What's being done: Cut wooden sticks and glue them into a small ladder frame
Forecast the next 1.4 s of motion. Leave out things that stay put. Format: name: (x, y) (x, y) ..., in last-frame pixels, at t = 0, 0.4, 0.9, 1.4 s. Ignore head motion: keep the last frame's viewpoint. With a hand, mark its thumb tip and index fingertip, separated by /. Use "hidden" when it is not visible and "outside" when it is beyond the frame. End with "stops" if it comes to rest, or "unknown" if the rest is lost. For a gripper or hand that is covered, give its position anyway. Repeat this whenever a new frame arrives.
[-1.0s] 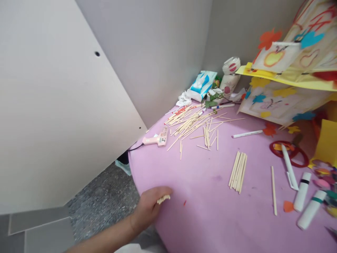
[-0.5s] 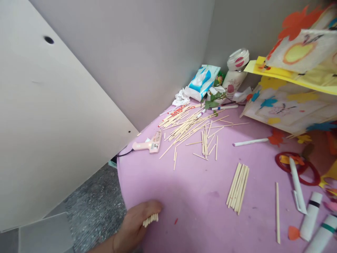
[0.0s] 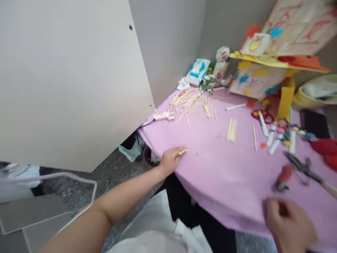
bunch of short wooden sticks: (183, 151) (184, 149) (188, 143) (190, 146)
left hand: (181, 152)/(187, 150) (185, 152)/(188, 150) (191, 147)/(193, 147) (190, 151)/(192, 152)
right hand: (271, 199)/(271, 203) (278, 203)/(276, 208) stops

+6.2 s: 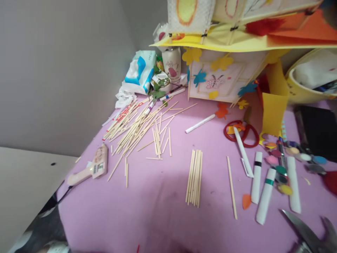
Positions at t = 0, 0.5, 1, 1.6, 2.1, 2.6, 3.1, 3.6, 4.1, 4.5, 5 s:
bunch of short wooden sticks: hidden outside (181, 233) (184, 237) (185, 237) (185, 243) (189, 244) (190, 239) (191, 239) (192, 235) (192, 234)

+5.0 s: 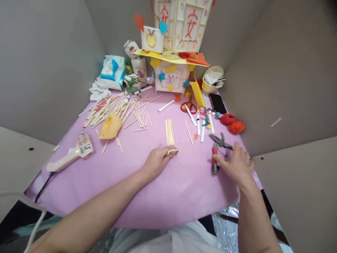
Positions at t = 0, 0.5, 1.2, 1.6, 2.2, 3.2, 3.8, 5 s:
bunch of short wooden sticks: (172, 151) (173, 151) (163, 150) (162, 148) (170, 153) (167, 153) (168, 152) (167, 156)
red-handled pruning shears: (221, 143) (225, 148) (206, 170) (201, 171) (202, 174) (178, 172) (177, 173) (224, 146)
left hand: (175, 154)/(179, 153) (175, 154)/(179, 153) (170, 153)/(171, 147) (170, 151)/(171, 145) (173, 157)/(176, 154) (169, 158)/(175, 159) (171, 157)/(176, 159) (173, 160)/(175, 154)
right hand: (215, 154)/(237, 142) (221, 158)/(235, 151) (209, 179)/(201, 173) (202, 182)/(198, 176) (199, 184)/(200, 172) (180, 188)/(190, 182) (180, 188)/(187, 182) (219, 152)/(229, 147)

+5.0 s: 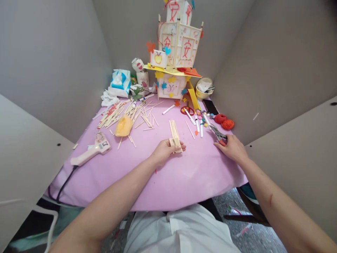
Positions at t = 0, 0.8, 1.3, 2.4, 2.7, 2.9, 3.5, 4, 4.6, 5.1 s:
red-handled pruning shears: (220, 136) (213, 133) stops
right hand: (216, 142)/(224, 139) (177, 157)/(172, 133) (177, 156)/(174, 132) (178, 160)/(177, 131) (177, 157)/(177, 130) (177, 157)/(177, 130) (178, 157)/(177, 131) (177, 157)/(176, 132) (176, 161)/(175, 134) (177, 160)/(175, 133)

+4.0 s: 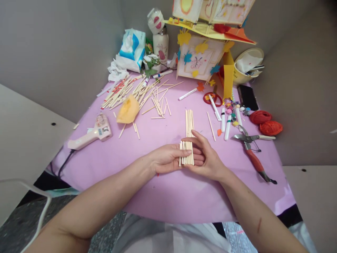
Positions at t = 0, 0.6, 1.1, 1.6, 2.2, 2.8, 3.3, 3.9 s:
left hand: (194, 153)/(201, 153) (194, 155)/(201, 155) (194, 152)/(203, 153) (195, 156)/(201, 155) (193, 155)/(199, 154) (196, 157)/(201, 156) (196, 156)/(201, 155) (202, 157)/(205, 158)
right hand: (187, 166)/(192, 132) (185, 171)/(190, 134) (186, 170)/(190, 134) (184, 170)/(187, 136) (187, 171)/(190, 134) (185, 173)/(189, 135) (185, 171)/(189, 135) (196, 149)/(194, 147)

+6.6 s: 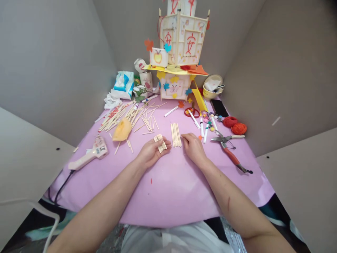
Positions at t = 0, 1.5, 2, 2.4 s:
bunch of short wooden sticks: (161, 143) (168, 171) (166, 165) (168, 163)
loose wooden stick offcuts: (147, 124) (147, 124) (133, 120) (169, 109)
left hand: (163, 141)/(165, 139) (173, 173)/(173, 179) (170, 167)/(172, 173) (172, 164)/(173, 170)
right hand: (185, 139)/(180, 136) (149, 133)/(152, 127) (131, 121)/(132, 118) (170, 111)/(166, 109)

